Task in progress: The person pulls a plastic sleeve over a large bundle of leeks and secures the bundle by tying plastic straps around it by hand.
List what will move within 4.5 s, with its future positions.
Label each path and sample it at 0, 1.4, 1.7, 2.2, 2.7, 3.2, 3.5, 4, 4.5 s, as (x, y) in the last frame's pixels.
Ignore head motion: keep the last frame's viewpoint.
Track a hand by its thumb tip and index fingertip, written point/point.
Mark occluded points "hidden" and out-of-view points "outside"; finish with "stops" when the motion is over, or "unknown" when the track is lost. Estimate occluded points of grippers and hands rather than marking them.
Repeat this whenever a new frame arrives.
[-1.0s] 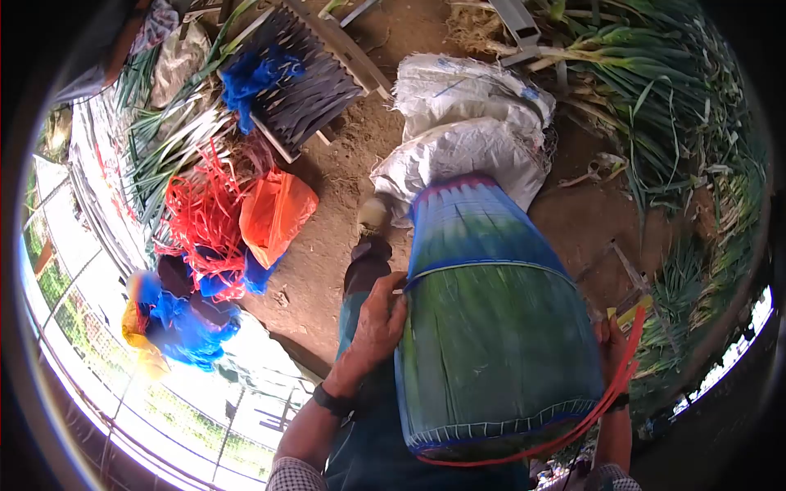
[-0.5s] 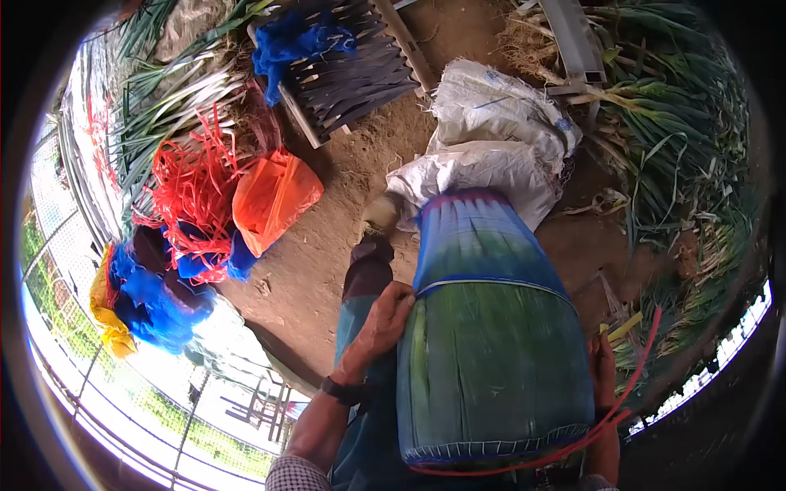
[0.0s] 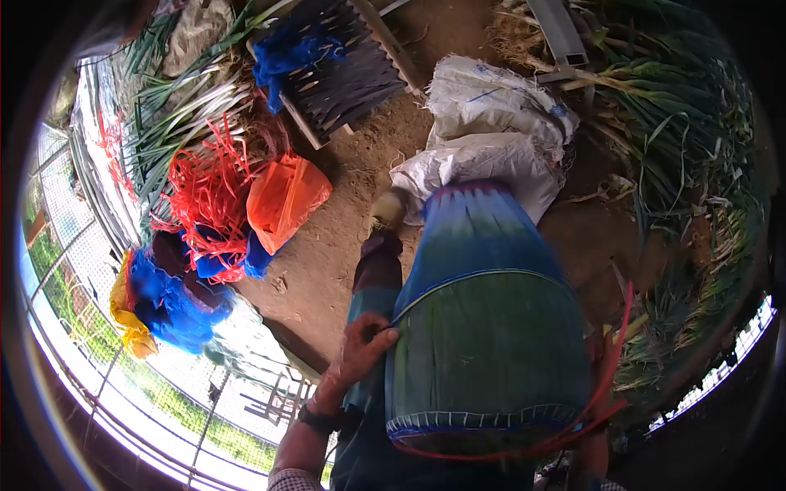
leek bundle in blue mesh sleeve: (485, 325) (510, 357) (489, 352) (490, 322) (494, 350) (479, 372) (495, 326) (471, 347) (465, 394)
yellow plastic strap: (626, 331) (627, 373) (623, 390) (454, 267) (393, 328) (623, 433) (421, 278) (402, 316) (575, 469)
left hand: (395, 330)/(386, 332) (397, 298)/(400, 298) (390, 324)/(396, 304) (389, 328)/(388, 315) (379, 377)/(383, 378) (381, 369)/(385, 357) (431, 375)/(427, 362) (427, 383)/(430, 382) (401, 420)/(420, 413)
right hand: (611, 332)/(599, 351) (619, 362)/(605, 386) (615, 360)/(601, 375) (618, 366)/(610, 353) (613, 352)/(609, 331) (635, 378)/(616, 404) (637, 348)/(629, 346) (608, 382)/(601, 371) (615, 396)/(609, 402)

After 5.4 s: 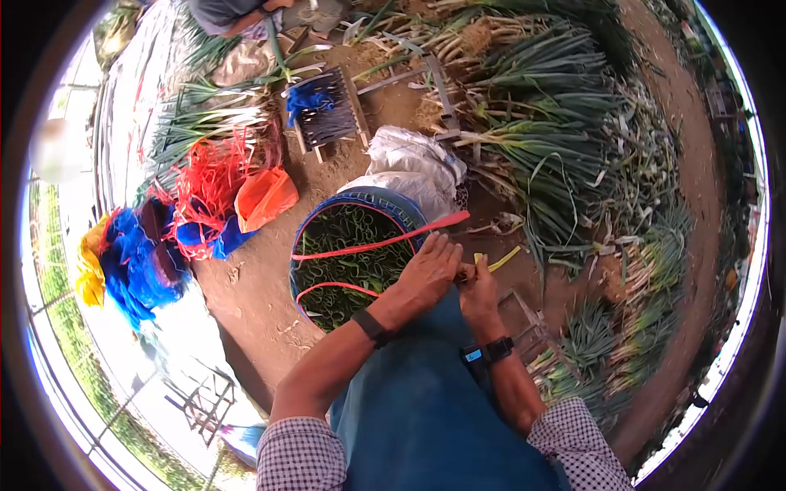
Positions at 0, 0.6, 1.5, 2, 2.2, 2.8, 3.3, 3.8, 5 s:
leek bundle in blue mesh sleeve: (362, 255) (378, 241) (386, 235) (395, 224) (381, 230) (378, 231) (375, 240) (374, 239) (371, 287)
yellow plastic strap: (497, 263) (497, 291) (483, 280) (496, 238) (463, 253) (479, 243) (453, 263) (445, 246) (450, 321)
left hand: (446, 280)/(457, 249) (456, 279)/(454, 278) (460, 272)/(457, 271) (469, 253)/(464, 253) (458, 255)/(448, 253) (455, 256)/(452, 250) (334, 189)/(334, 185) (339, 205)/(337, 206) (356, 251)/(331, 252)
right hand: (485, 256)/(472, 276) (502, 277)/(484, 279) (484, 280)/(477, 288) (489, 252)/(489, 232) (474, 264)/(470, 255) (496, 238)/(484, 245) (502, 256)/(494, 273) (488, 250)/(480, 269) (487, 312)/(476, 344)

